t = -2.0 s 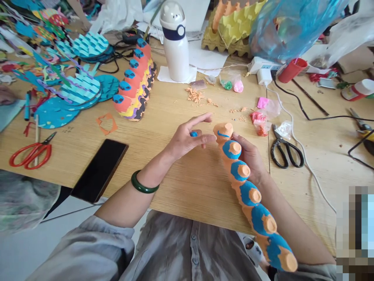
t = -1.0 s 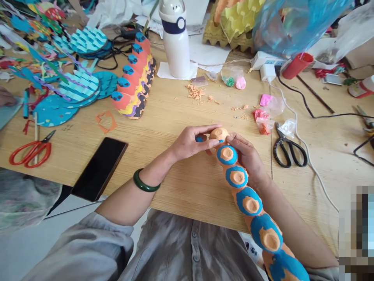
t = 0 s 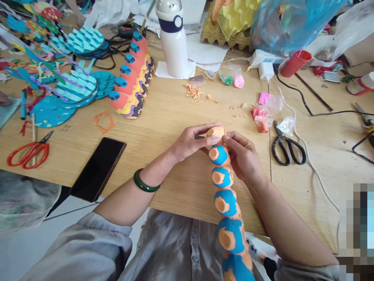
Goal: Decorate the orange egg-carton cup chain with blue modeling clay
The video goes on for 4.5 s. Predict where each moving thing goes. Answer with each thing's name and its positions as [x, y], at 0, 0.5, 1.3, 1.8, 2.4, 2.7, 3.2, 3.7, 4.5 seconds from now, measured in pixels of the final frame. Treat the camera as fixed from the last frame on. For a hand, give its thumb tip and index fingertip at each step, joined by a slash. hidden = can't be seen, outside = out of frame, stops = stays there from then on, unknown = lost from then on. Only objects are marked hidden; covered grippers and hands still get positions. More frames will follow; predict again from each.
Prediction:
orange egg-carton cup chain: [225, 191] [219, 189] [240, 190] [250, 192] [260, 187] [263, 188] [259, 189] [248, 192] [212, 194]
blue modeling clay lump: [200, 138] [200, 142] [199, 140] [195, 140] [190, 140] [189, 139] [193, 138] [197, 139] [198, 136]
left hand: [220, 140]/[221, 125] [216, 127]/[221, 125] [221, 144]/[220, 126] [216, 146]/[221, 134] [212, 150]/[217, 138] [212, 148]/[218, 137] [216, 147]/[221, 131] [220, 143]/[223, 125] [220, 134]/[221, 130]

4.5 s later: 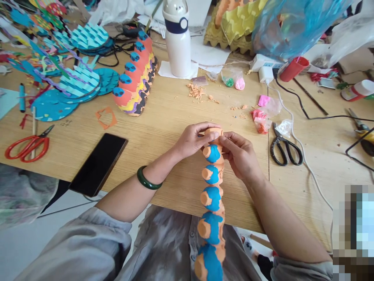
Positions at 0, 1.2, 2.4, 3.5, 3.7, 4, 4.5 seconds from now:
orange egg-carton cup chain: [213, 190] [210, 164] stops
blue modeling clay lump: [200, 134] [214, 128] [219, 136] [210, 124] [208, 125] hidden hidden
small blue clay strip: hidden hidden hidden [230, 128] [233, 127] [241, 125] [238, 125]
left hand: [222, 133]/[222, 129] [216, 131]/[224, 120] [223, 130]/[224, 137] [212, 123]/[214, 121] [209, 122]/[212, 121] [204, 126]/[208, 126] [211, 126]/[213, 126]
right hand: [218, 136]/[219, 141] [235, 132]/[231, 122] [223, 138]/[222, 136] [232, 128]/[227, 130] [238, 125]/[231, 127] [237, 128]/[239, 125] [235, 129]/[235, 126]

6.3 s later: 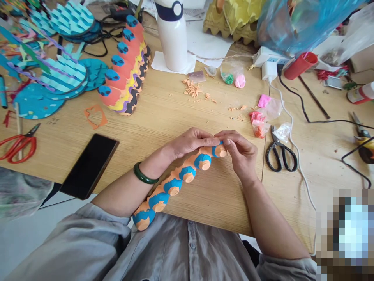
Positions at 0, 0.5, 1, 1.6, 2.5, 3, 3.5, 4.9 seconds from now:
orange egg-carton cup chain: [180, 179] [179, 177] [178, 179] [175, 183] [175, 182] [176, 181] [175, 181] [175, 186]
left hand: [223, 142]/[215, 151] [218, 131]/[210, 145] [220, 144]/[209, 148] [215, 148]/[204, 152] [215, 140]/[206, 151] [216, 136]/[209, 150] unknown
right hand: [224, 140]/[220, 140] [225, 138]/[222, 143] [222, 144]/[220, 144] [218, 148]/[215, 147] [219, 144]/[216, 145] [224, 143]/[219, 143] [223, 143]/[219, 143] [215, 146]/[212, 149]

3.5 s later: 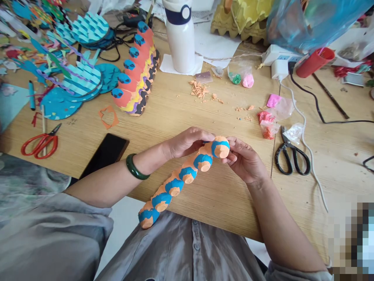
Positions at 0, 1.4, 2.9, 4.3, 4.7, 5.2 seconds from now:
orange egg-carton cup chain: [181, 180] [181, 185] [198, 164] stops
blue modeling clay lump: hidden hidden [211, 131] [218, 143] stops
right hand: [230, 144]/[225, 143] [221, 147]/[219, 150] [239, 134]/[239, 128] [221, 147]/[220, 145] stops

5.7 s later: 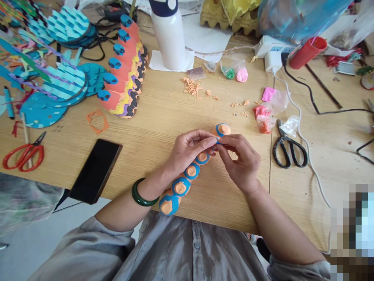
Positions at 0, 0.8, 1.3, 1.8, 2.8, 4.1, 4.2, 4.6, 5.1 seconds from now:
orange egg-carton cup chain: [196, 165] [196, 165] [196, 165] [195, 171] hidden [199, 174] [197, 174] [194, 179] [197, 180]
blue modeling clay lump: [216, 141] [199, 136] [191, 133] hidden hidden [195, 129] [195, 129] [197, 132] [203, 133]
small blue clay bit: hidden [242, 130] [235, 131] [235, 132] [222, 132] [216, 127] [216, 128] [216, 133] hidden
left hand: [218, 138]/[215, 141] [205, 127]/[207, 124] [201, 124]/[205, 127] [222, 127]/[221, 128] unknown
right hand: [218, 145]/[216, 143] [241, 127]/[238, 131] [237, 129]/[233, 132] [238, 130]/[236, 133] [225, 141]/[220, 132] [217, 157]/[213, 126] [218, 156]/[213, 127] [223, 138]/[216, 137] [220, 139]/[216, 143]

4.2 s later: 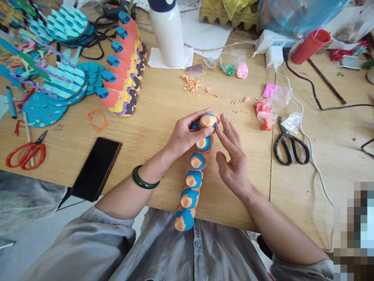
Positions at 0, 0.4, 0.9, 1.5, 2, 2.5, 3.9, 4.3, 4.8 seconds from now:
orange egg-carton cup chain: [196, 171] [193, 175] [196, 177] [192, 177] [192, 180] [195, 182] [188, 185] stops
blue modeling clay lump: [194, 126] [196, 129] [202, 130] [200, 131] [202, 134] [204, 137] hidden hidden [196, 135]
left hand: [218, 127]/[214, 110] [217, 131]/[219, 118] [219, 138]/[222, 123] [217, 137]/[221, 132] [216, 140]/[220, 137] [221, 143]/[224, 137] [209, 130]/[211, 131] [212, 132]/[214, 134] [210, 122]/[214, 133]
right hand: [218, 153]/[212, 123] [222, 135]/[216, 134] [219, 136]/[215, 140] [216, 140]/[213, 143] [215, 140]/[213, 145] [220, 133]/[219, 146] [205, 146]/[203, 149] [208, 145]/[206, 145] [213, 140]/[209, 142]

